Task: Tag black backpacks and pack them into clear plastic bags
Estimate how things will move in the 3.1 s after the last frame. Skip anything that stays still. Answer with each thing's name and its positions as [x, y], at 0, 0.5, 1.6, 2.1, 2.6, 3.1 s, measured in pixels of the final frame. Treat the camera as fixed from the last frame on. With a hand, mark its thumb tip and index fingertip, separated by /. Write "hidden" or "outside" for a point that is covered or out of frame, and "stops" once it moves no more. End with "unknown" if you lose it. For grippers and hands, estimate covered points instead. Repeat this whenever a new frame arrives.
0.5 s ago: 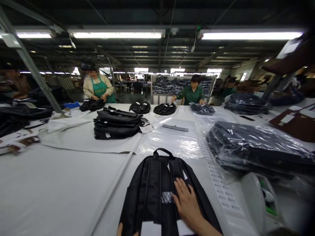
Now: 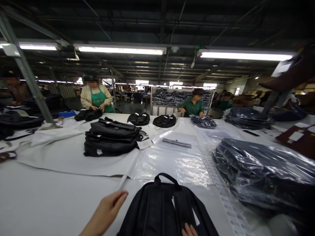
black backpack: [169, 217] [168, 185] stops
left hand: [125, 195]/[129, 196] [153, 170]/[154, 164] [164, 158]/[164, 149] [155, 154]/[154, 152] [143, 152]/[142, 151] [142, 167]/[141, 165]

